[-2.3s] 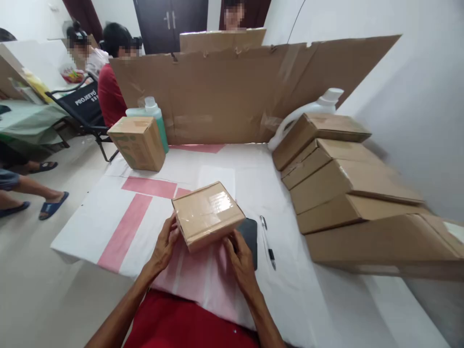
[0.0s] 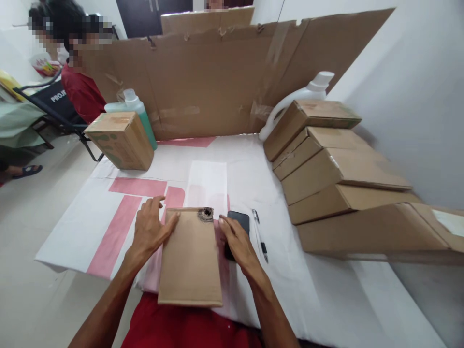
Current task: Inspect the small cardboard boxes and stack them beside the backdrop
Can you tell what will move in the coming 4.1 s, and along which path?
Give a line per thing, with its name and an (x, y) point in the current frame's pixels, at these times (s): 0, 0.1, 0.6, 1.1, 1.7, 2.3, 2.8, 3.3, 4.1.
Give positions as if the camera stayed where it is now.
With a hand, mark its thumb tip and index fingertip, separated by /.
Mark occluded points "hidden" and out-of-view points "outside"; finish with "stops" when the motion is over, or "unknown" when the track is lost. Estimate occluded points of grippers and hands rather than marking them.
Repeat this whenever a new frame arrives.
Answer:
small taped cardboard box: (190, 256) (192, 256) (188, 261) (191, 265) (192, 267) (187, 264) (190, 262) (191, 262) (189, 265)
clear pen with black grip: (260, 235) (260, 235) (265, 220) (271, 207) (242, 205) (272, 228) (264, 227) stops
black smartphone: (239, 230) (239, 230) (239, 230) (239, 230) (239, 230) (239, 230) (238, 230) (246, 227) (225, 228)
left hand: (178, 212)/(169, 201) (191, 212)/(187, 199) (206, 210)/(197, 215) (208, 235)/(201, 209) (210, 235)/(201, 210) (208, 232)/(200, 208) (207, 231)/(200, 209) (207, 232)/(200, 210) (201, 226)/(200, 212)
right hand: (220, 218)/(214, 217) (217, 212)/(213, 206) (254, 230)/(258, 232) (256, 214)/(255, 218) (225, 213)/(225, 217) (271, 241)/(271, 244) (227, 237)/(243, 232) (256, 224)/(232, 221) (248, 217)/(211, 224)

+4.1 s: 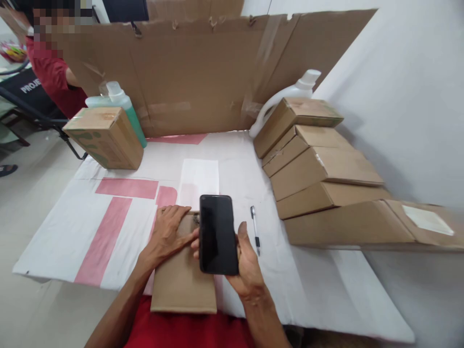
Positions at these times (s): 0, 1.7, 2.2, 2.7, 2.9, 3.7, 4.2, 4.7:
small taped cardboard box: (183, 266) (81, 175) (83, 169) (88, 163) stops
long cardboard box with white label: (370, 225) (370, 225) (370, 225) (370, 225) (370, 225) (261, 214) (176, 204) (192, 208)
black smartphone: (218, 234) (227, 231) stops
left hand: (193, 227)/(192, 213) (49, 168)/(62, 177) (38, 155)/(60, 164) (229, 250)/(226, 225) (289, 263)/(286, 237) (230, 276)/(220, 232) (188, 251)/(174, 219) (159, 210)/(169, 187)
right hand: (239, 218)/(203, 226) (87, 169)/(96, 177) (97, 170)/(103, 171) (331, 266)/(326, 254) outside (267, 250)/(259, 228) (202, 210)/(193, 204) (215, 223)/(205, 206)

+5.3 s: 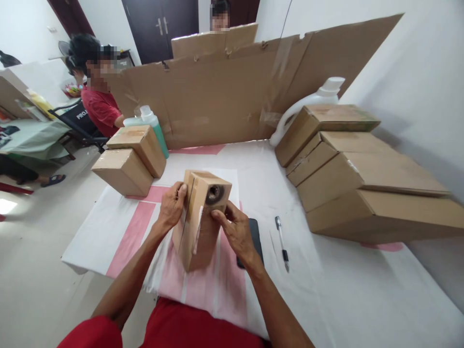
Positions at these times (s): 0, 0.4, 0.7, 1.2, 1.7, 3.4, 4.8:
long cardboard box with white label: (202, 218) (220, 276) (223, 273) (227, 275) (224, 272) (224, 274) (221, 298)
clear pen with black grip: (282, 244) (282, 244) (282, 244) (282, 244) (299, 229) (269, 233) (269, 233)
black smartphone: (252, 240) (252, 240) (252, 240) (252, 240) (252, 240) (245, 239) (234, 241)
left hand: (185, 186)/(185, 197) (199, 228)/(193, 241) (203, 214)/(208, 210) (211, 218)/(216, 217) (227, 245)/(216, 210) (224, 240)/(216, 211) (223, 238)/(215, 211)
right hand: (211, 209)/(212, 212) (218, 234)/(232, 250) (230, 222)/(232, 227) (230, 215)/(229, 209) (280, 230)/(283, 240) (237, 244)/(240, 244) (253, 228)/(222, 235)

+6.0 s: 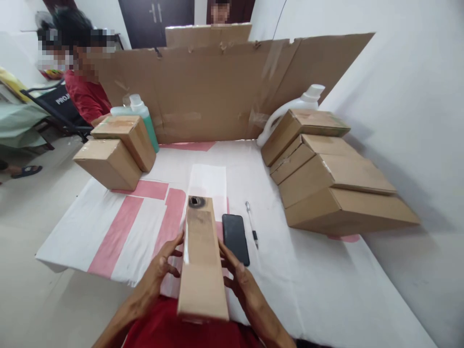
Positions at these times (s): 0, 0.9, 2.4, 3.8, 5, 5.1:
long cardboard box with white label: (202, 259) (91, 184) (97, 176) stops
flat cardboard box with printed text: (344, 212) (344, 212) (310, 207) (185, 199) (211, 257) (212, 256)
left hand: (161, 258)/(182, 236) (127, 207)/(107, 198) unknown
right hand: (237, 263)/(215, 242) (115, 181)/(120, 182) (324, 236)/(316, 224) (203, 201)/(205, 188) (208, 222)/(208, 220) (208, 221)/(209, 218)

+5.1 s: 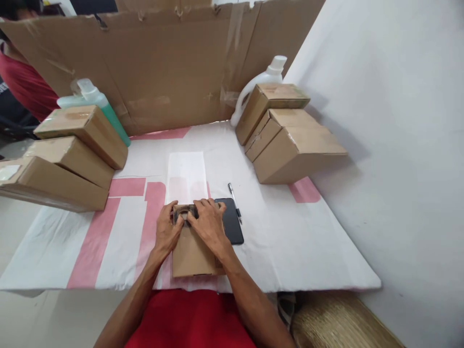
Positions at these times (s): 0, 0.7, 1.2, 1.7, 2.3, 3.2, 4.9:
clear pen with black grip: (235, 203) (235, 201) (235, 206) (218, 215) (217, 214) (251, 199) (250, 210)
black smartphone: (231, 221) (231, 221) (231, 221) (231, 221) (231, 221) (231, 221) (179, 238)
left hand: (180, 216)/(178, 202) (185, 210)/(185, 207) (178, 215)/(174, 202) (185, 242)/(173, 215) stops
right hand: (190, 211)/(190, 207) (238, 212)/(238, 218) (243, 219)/(245, 222) (195, 212)/(201, 214) (195, 218)/(198, 223) (247, 211)/(253, 219) (186, 222)/(162, 237)

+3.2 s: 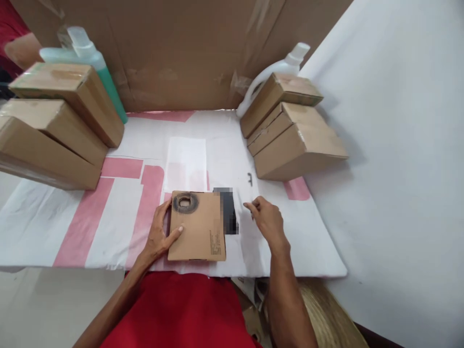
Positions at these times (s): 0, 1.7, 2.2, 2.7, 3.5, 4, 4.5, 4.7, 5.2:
flat cardboard box with printed text: (196, 226) hidden (209, 218) (181, 226) (198, 227) (195, 234) (24, 221) (21, 198) (65, 198)
clear pen with black grip: (251, 190) (249, 202) stops
black smartphone: (228, 211) (179, 224) (189, 221) (215, 219) (228, 206) (226, 210) stops
right hand: (245, 202)/(251, 209) (188, 208)/(162, 221) (200, 208)/(176, 218) (242, 209)/(205, 211) (232, 203)/(232, 201) unknown

